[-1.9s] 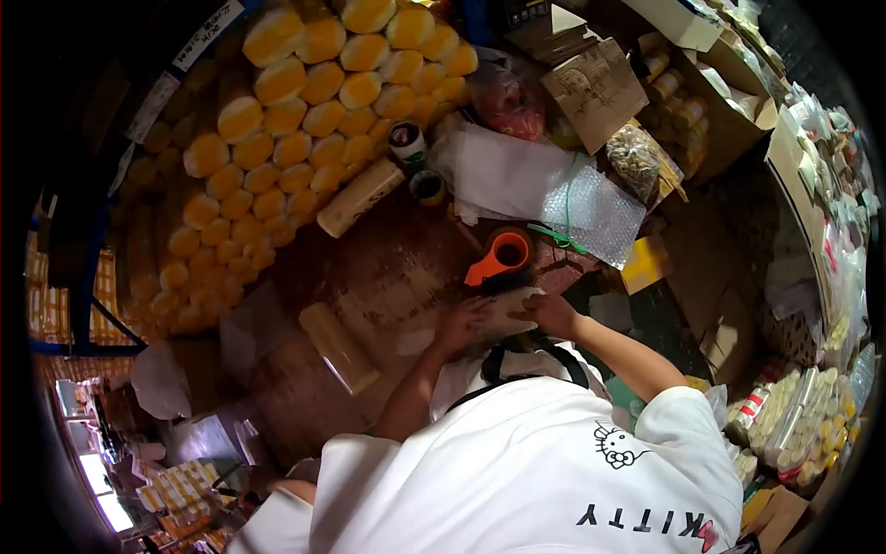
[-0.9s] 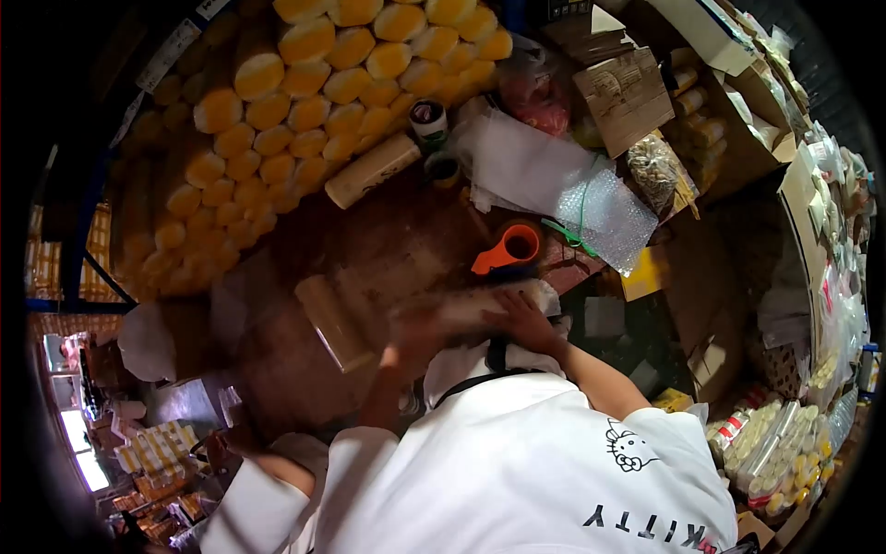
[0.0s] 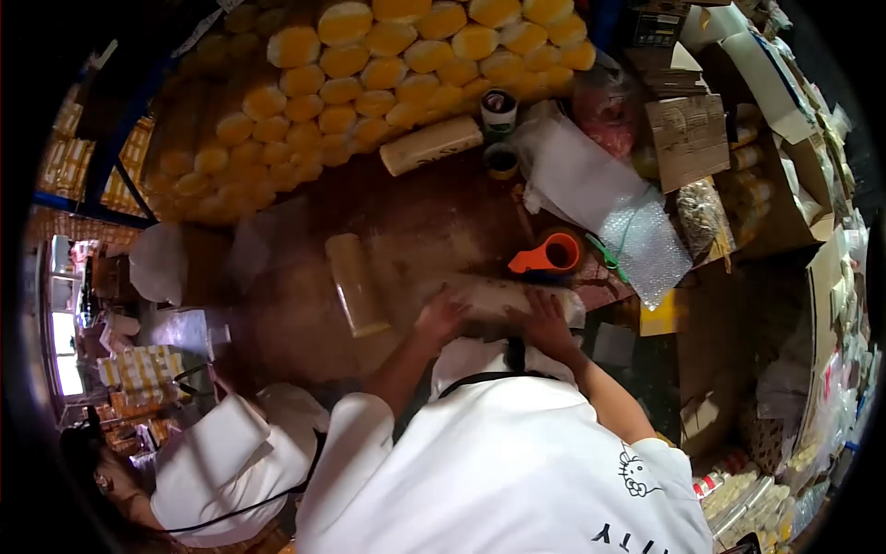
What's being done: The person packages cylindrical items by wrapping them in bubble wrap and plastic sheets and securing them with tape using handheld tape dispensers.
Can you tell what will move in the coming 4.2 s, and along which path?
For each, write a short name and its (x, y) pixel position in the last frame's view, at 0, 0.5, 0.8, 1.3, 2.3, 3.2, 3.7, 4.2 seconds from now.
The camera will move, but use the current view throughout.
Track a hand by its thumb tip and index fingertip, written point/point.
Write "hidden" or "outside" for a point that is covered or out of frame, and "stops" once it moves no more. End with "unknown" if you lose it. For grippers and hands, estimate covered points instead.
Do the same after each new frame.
left hand: (448, 293)/(460, 291) (391, 295)/(392, 285) (493, 459)/(560, 485) unknown

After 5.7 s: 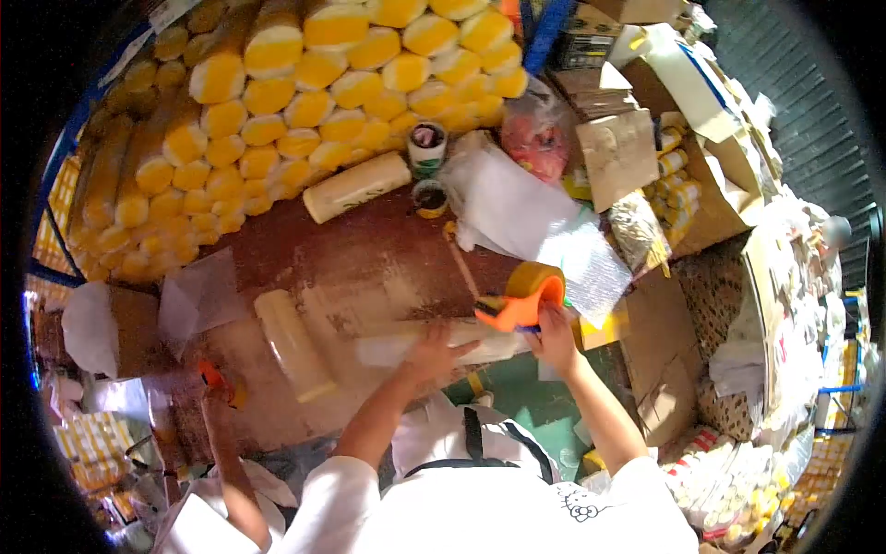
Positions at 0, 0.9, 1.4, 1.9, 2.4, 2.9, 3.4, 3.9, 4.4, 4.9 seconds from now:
bubble-wrapped cylinder: (440, 343) (447, 336) (446, 338) (449, 336) (447, 336) (450, 324) (448, 313) (455, 346) (453, 324) (461, 309)
orange and blue tape dispenser: (523, 299) (505, 357) (499, 365) (497, 364) (495, 365) (491, 335) (497, 396) (503, 412) (492, 375) (488, 359)
left hand: (462, 368)/(479, 340) (460, 366)/(477, 330) (458, 363)/(473, 326) (457, 357)/(480, 327) (456, 359)/(482, 322) (456, 343)/(463, 292) (453, 332)/(459, 282) (457, 363)/(466, 314) (448, 326)/(458, 283) (460, 331)/(471, 281)
right hand: (524, 334)/(530, 304) (510, 357)/(504, 369) (498, 363)/(494, 373) (496, 363)/(493, 367) (494, 365)/(490, 371) (489, 330)/(488, 337) (498, 393)/(501, 402) (500, 410)/(506, 420) (489, 373)/(494, 391) (486, 353)/(489, 372)

